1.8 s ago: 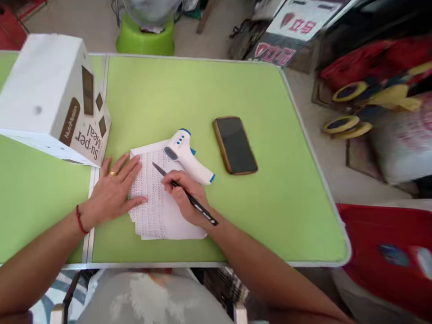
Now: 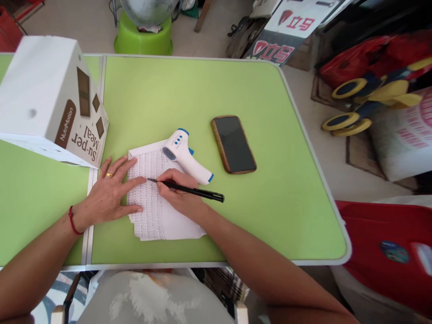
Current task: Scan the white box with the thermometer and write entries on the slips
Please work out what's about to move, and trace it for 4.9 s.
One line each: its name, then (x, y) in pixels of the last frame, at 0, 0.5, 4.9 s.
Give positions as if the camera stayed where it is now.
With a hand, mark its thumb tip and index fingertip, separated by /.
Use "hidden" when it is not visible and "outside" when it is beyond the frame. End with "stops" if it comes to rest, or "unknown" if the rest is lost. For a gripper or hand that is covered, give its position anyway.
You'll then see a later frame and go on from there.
black pen: (187, 189) (189, 188) (197, 191)
left hand: (144, 208)/(145, 180) (144, 209)/(145, 181) outside

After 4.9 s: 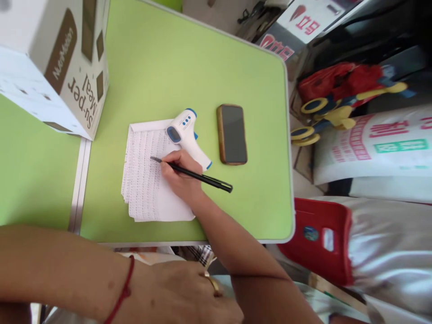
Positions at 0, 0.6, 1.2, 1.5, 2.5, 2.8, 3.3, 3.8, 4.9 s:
white Su-per Meal box: (57, 63) (57, 63) (57, 63) (57, 63) (57, 63) (39, 34) outside (123, 89) (140, 99)
white and blue infrared thermometer: (188, 140) (188, 140) (188, 140) (188, 140) (188, 140) (188, 140) (185, 135) hidden (173, 171)
black pen: (192, 175) (190, 174) (192, 173) (188, 172) (173, 182) (163, 182) (169, 180) stops
left hand: outside (202, 317)/(199, 315) (198, 313)/(199, 311) (174, 287)/(172, 285) (142, 169)/(144, 145) unknown
right hand: (165, 163)/(164, 166) (165, 161)/(164, 166) (166, 164)/(168, 168) (165, 164)/(166, 168) (164, 165)/(155, 163) (170, 165)/(155, 161) (179, 150)/(187, 132) unknown

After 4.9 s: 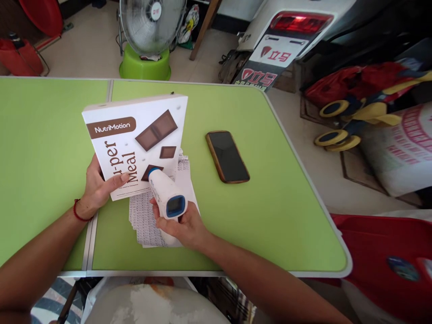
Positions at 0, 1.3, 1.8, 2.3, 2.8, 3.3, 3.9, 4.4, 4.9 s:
white Su-per Meal box: (135, 146) (62, 105) (68, 116) (84, 116) stops
white and blue infrared thermometer: (167, 194) (183, 167) (186, 165) (193, 174) stops
black pen: (175, 205) (175, 205) (175, 205) (180, 203) (193, 189) (203, 196) (202, 195) (198, 198) (196, 199)
left hand: (130, 175)/(119, 156) (78, 139)/(51, 128) (85, 142)/(44, 128) (132, 173)/(90, 134) (144, 197)/(147, 172) stops
right hand: (151, 220)/(158, 220) (184, 180)/(186, 170) (186, 175)/(191, 164) (174, 187)/(161, 181) (169, 176)/(158, 176) (166, 186)/(164, 184) (168, 187)/(166, 188) (165, 189)/(162, 191) (165, 189)/(161, 191)

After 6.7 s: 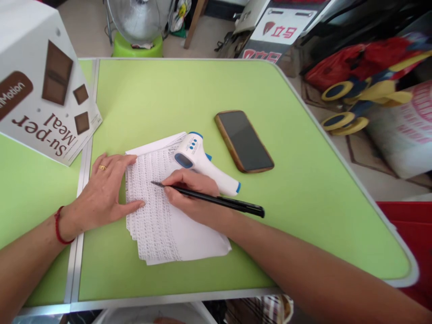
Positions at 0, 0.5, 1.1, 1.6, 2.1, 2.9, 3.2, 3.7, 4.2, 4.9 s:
white Su-per Meal box: (43, 85) (43, 85) (43, 85) (43, 85) (43, 85) (43, 85) (43, 85) (20, 79) (86, 104) (111, 117)
white and blue infrared thermometer: (203, 162) (203, 162) (203, 162) (203, 162) (203, 162) (203, 162) (191, 153) (181, 143) (182, 192) (175, 191)
black pen: (209, 198) (210, 201) (208, 200) (215, 201) (212, 209) (175, 213) (199, 257) stops
left hand: (142, 199)/(140, 164) (142, 199)/(140, 164) (143, 199)/(140, 164) (143, 199)/(140, 163) (142, 199)/(139, 164) (140, 199)/(137, 163) (133, 187)/(126, 147) (72, 133)/(17, 110) (97, 157)/(88, 134) (111, 171)/(93, 138)
right hand: (167, 188)/(162, 190) (168, 192)/(165, 197) (169, 188)/(163, 190) (173, 191)/(170, 196) (171, 191)/(166, 197) (166, 187)/(152, 184) (191, 166)/(197, 146) (176, 166)/(181, 149) (166, 229)/(168, 207) (156, 226)/(155, 214)

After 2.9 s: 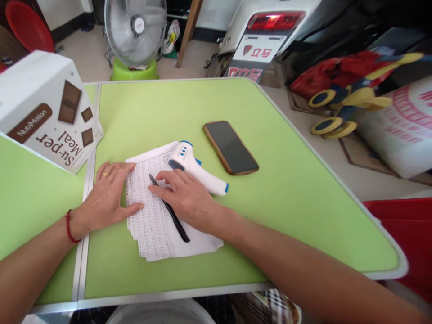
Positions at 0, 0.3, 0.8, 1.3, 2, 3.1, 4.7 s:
white Su-per Meal box: (49, 112) (49, 112) (45, 107) (96, 123) (115, 132) (115, 131) (57, 110)
white and blue infrared thermometer: (196, 168) (185, 160) (175, 151) (173, 189) (168, 189) (168, 192) (195, 164)
black pen: (170, 209) (190, 244) (190, 244) (190, 244) (190, 244) (190, 244) (175, 198)
left hand: (142, 202)/(138, 169) (134, 190)/(128, 155) (83, 146)/(39, 129) (105, 164)/(96, 146) (116, 175)/(101, 149) (118, 176)/(102, 148) unknown
right hand: (164, 190)/(152, 188) (186, 172)/(190, 154) (172, 171)/(176, 156) (162, 222)/(164, 204) (154, 219)/(153, 211) (153, 226)/(160, 219) (170, 187)/(157, 184)

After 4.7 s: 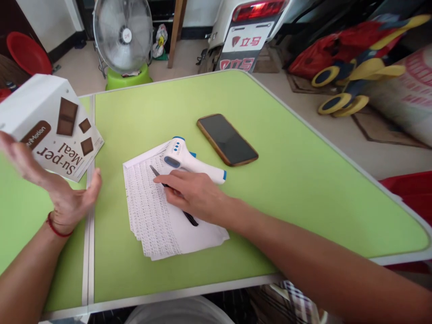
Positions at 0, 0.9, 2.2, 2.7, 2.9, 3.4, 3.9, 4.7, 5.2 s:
black pen: (175, 196) (194, 191) (188, 195) (194, 191) (191, 196) (193, 191) (194, 196) (192, 192) (187, 202)
right hand: (168, 186)/(156, 184) (167, 181)/(161, 186) (164, 187)/(158, 191) (168, 185)/(161, 191) (166, 187)/(159, 191) (167, 185)/(160, 189) (169, 189)/(162, 193) (168, 185)/(162, 190) (166, 189)/(158, 194)

